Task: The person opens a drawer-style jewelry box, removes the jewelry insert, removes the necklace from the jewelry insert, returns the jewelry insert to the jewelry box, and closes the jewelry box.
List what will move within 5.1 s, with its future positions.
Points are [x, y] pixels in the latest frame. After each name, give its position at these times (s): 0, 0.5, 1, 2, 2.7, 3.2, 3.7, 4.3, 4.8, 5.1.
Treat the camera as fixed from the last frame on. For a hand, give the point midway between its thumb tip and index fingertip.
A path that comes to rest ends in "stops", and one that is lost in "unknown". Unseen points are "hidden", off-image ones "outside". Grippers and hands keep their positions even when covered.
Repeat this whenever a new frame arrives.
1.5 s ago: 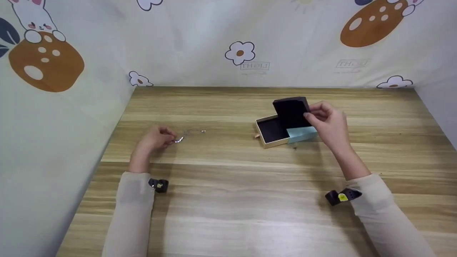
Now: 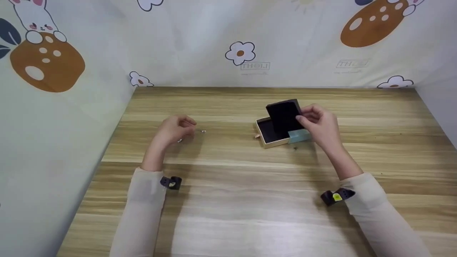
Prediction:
black square jewelry insert: [284, 116] [282, 116] [281, 116] [277, 116] [272, 119] [270, 124] stops
left hand: [192, 129] [203, 125] [212, 123] [234, 122] [245, 119] [250, 118] [252, 120] [250, 117] [249, 116] [253, 115]
right hand: [295, 118] [293, 117] [291, 117] [287, 117] [284, 119] [280, 121] [277, 124] [282, 120] [285, 123] [286, 126]

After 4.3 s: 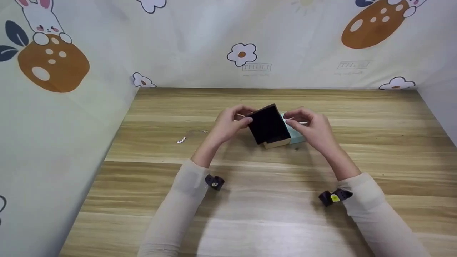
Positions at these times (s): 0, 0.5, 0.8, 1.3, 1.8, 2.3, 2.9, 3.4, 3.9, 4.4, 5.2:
black square jewelry insert: [268, 124] [268, 125] [269, 126] [270, 128] [270, 128] [273, 129] [276, 130] stops
left hand: [251, 118] [250, 117] [255, 115] [257, 116] [251, 124] [258, 132] [264, 135] [264, 133] [265, 135] [268, 140] [276, 138]
right hand: [283, 120] [286, 124] [287, 127] [288, 132] stops

